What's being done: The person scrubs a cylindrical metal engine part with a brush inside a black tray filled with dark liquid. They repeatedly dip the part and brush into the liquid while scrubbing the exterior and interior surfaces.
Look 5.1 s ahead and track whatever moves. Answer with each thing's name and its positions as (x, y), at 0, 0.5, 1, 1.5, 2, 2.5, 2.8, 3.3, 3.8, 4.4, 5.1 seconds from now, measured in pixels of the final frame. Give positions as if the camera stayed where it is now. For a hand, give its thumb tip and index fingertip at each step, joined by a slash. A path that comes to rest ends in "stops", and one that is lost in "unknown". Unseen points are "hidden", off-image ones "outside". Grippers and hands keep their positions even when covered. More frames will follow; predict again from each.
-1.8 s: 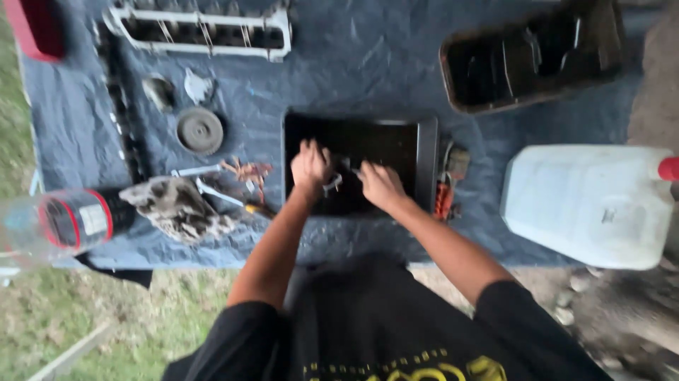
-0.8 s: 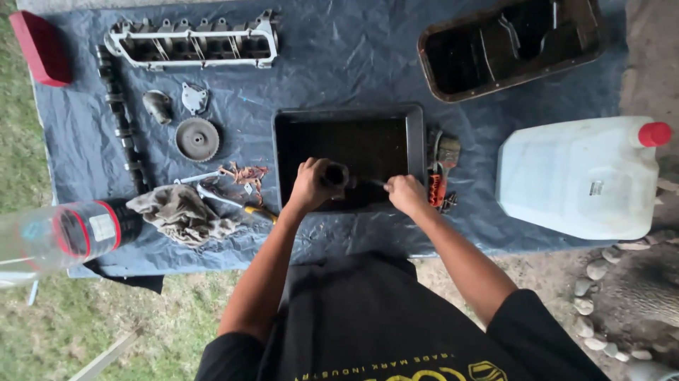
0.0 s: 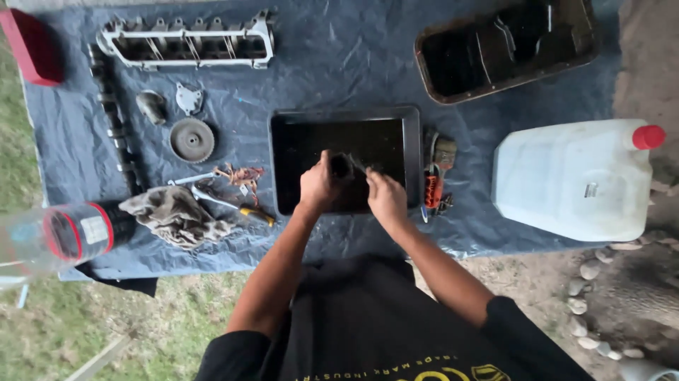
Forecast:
cylindrical flanged metal engine part: (339, 168) (327, 176) (324, 176) (328, 172) (340, 176) (330, 164) (333, 163) (335, 161) (335, 162) (342, 161) (345, 164)
small dark scrubbing brush: (360, 168) (349, 162) (363, 154) (372, 163) (373, 168) (378, 165) (359, 162) (351, 164) (346, 155) (348, 154) (380, 170)
left hand: (347, 181)/(332, 158) (330, 166)/(319, 159) (326, 168)/(325, 153) (325, 183)/(330, 161) (348, 194)/(340, 157) (336, 175)/(320, 140) (338, 164)/(335, 143) (349, 178)/(320, 141) (339, 174)/(322, 148) (332, 169)/(326, 147) (355, 199)/(335, 148)
right hand: (369, 178)/(367, 170) (366, 172)/(363, 171) (376, 162)/(376, 160) (384, 167)/(384, 167) (383, 172)/(385, 174) (389, 177)/(388, 173) (373, 173)/(370, 167) (362, 180)/(361, 176) (356, 164)/(353, 165) (361, 160)/(357, 162) (392, 183)/(392, 182)

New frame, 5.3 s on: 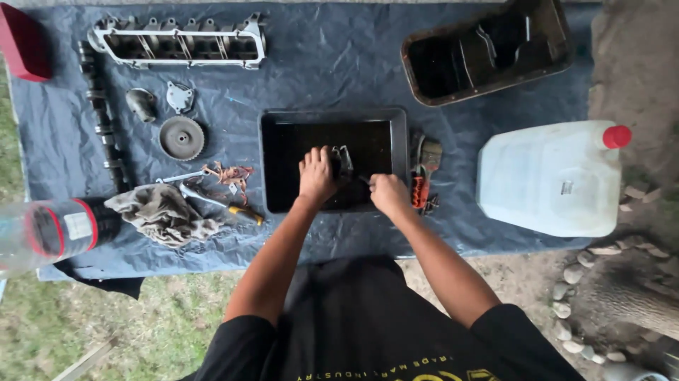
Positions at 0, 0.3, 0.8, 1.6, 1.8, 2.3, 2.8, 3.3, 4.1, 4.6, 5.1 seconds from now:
cylindrical flanged metal engine part: (339, 164) (340, 167) (319, 169) (342, 172) (343, 170) (346, 178) (344, 183) (352, 178) (348, 170) stops
small dark scrubbing brush: (363, 180) (364, 163) (344, 172) (358, 169) (356, 172) (359, 181) (351, 194) (358, 186) (362, 176) (365, 164) (359, 169)
left hand: (346, 185)/(326, 150) (340, 179)/(323, 159) (325, 186)/(316, 153) (340, 191)/(335, 159) (340, 189)/(334, 159) (341, 196)/(339, 166) (333, 200)/(340, 170) (343, 194)/(347, 161) (350, 191)/(340, 165) stops
right hand: (372, 188)/(371, 185) (375, 177)/(373, 170) (355, 183)/(352, 177) (370, 179)/(369, 175) (364, 181)/(364, 177) (367, 187)/(364, 179) (352, 193)/(357, 204) (357, 185)/(366, 197) (367, 177)/(371, 175) (370, 167)/(375, 166) (362, 174)/(364, 168)

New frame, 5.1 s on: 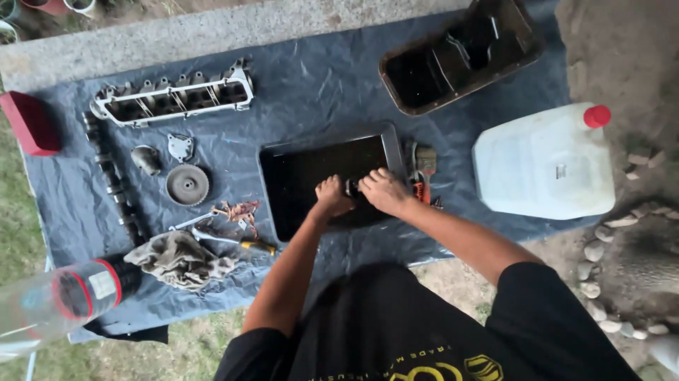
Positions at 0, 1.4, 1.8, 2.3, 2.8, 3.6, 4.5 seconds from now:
small dark scrubbing brush: (358, 185) (356, 204) (357, 195) (355, 201) (357, 197) stops
right hand: (362, 190)/(362, 184) (359, 205)/(362, 209) (359, 202)/(359, 201) (357, 198)/(359, 210) (362, 199)/(366, 198) stops

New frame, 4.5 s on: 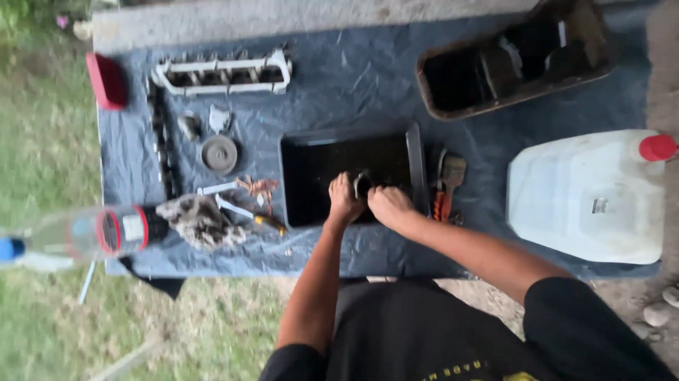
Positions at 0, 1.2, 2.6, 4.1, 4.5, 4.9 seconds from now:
cylindrical flanged metal engine part: (360, 185) (347, 160) (314, 174) (351, 159) (351, 171) (330, 201)
small dark scrubbing brush: (369, 189) hidden (374, 182) (359, 167) (361, 176) (350, 202)
left hand: (364, 200)/(354, 180) (352, 180)/(346, 155) (333, 189)/(319, 159) (353, 173)/(346, 148) (349, 173)/(352, 161) (343, 211)/(343, 201)
right hand: (375, 197)/(376, 193) (352, 163)/(354, 162) (384, 189)/(384, 189) (360, 170)/(364, 174) (362, 174)/(365, 178) (357, 201)/(355, 197)

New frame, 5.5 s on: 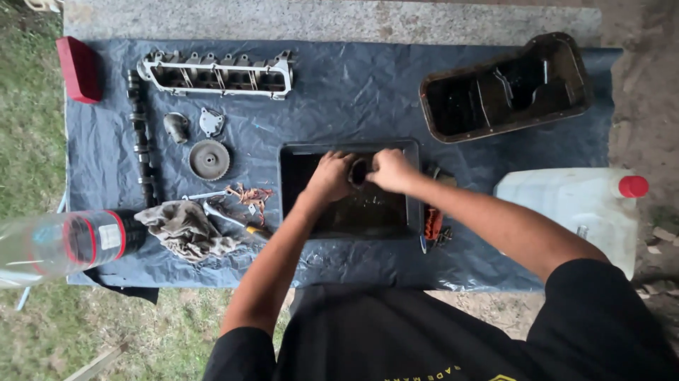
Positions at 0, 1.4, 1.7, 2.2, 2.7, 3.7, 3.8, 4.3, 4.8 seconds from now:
cylindrical flanged metal engine part: (356, 171) (334, 188) (328, 195) (326, 187) stops
small dark scrubbing brush: (367, 173) (366, 205) (366, 190) (335, 179) (333, 176) (333, 175) (332, 171) (334, 176) (336, 182)
left hand: (358, 192)/(358, 161) (340, 200)/(334, 171) (335, 197)/(328, 179) (319, 170)/(312, 169) (316, 168)/(311, 173) stops
right hand: (367, 179)/(375, 173) (377, 210)/(376, 204) (372, 198)/(372, 194) (341, 183)/(342, 185) (341, 180)/(343, 182) (341, 180)/(345, 184) (338, 175)/(342, 177) (341, 180)/(344, 183) (345, 189)/(349, 190)

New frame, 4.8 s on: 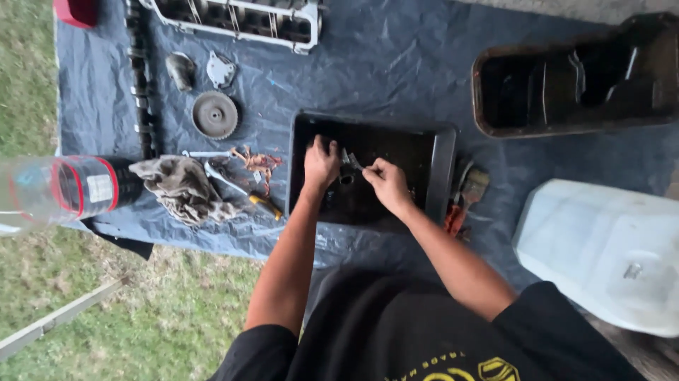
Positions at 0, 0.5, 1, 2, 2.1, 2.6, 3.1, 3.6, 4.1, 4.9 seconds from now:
cylindrical flanged metal engine part: (345, 168) (343, 166) (343, 167) (338, 182) (340, 183) (337, 184) stops
small dark scrubbing brush: (355, 164) (360, 174) (362, 178) (358, 180) (353, 178) (349, 176) (342, 179) (363, 178) (362, 186) (362, 200)
left hand: (334, 141)/(328, 143) (335, 149)/(331, 146) (337, 152)/(331, 148) (348, 195)/(333, 169) (346, 202)/(333, 176) (344, 200)/(336, 173) (344, 201)/(333, 176) (347, 200)/(336, 175) (344, 198)/(334, 172) (344, 204)/(336, 174)
right hand: (364, 173)/(368, 174) (367, 180)/(370, 180) (366, 181)/(368, 184) (367, 186)/(367, 184) (361, 184)/(361, 183) (357, 182)/(360, 183) (350, 183)/(353, 185) (371, 186)/(373, 190) (368, 193)/(370, 193) (372, 202)/(374, 204)

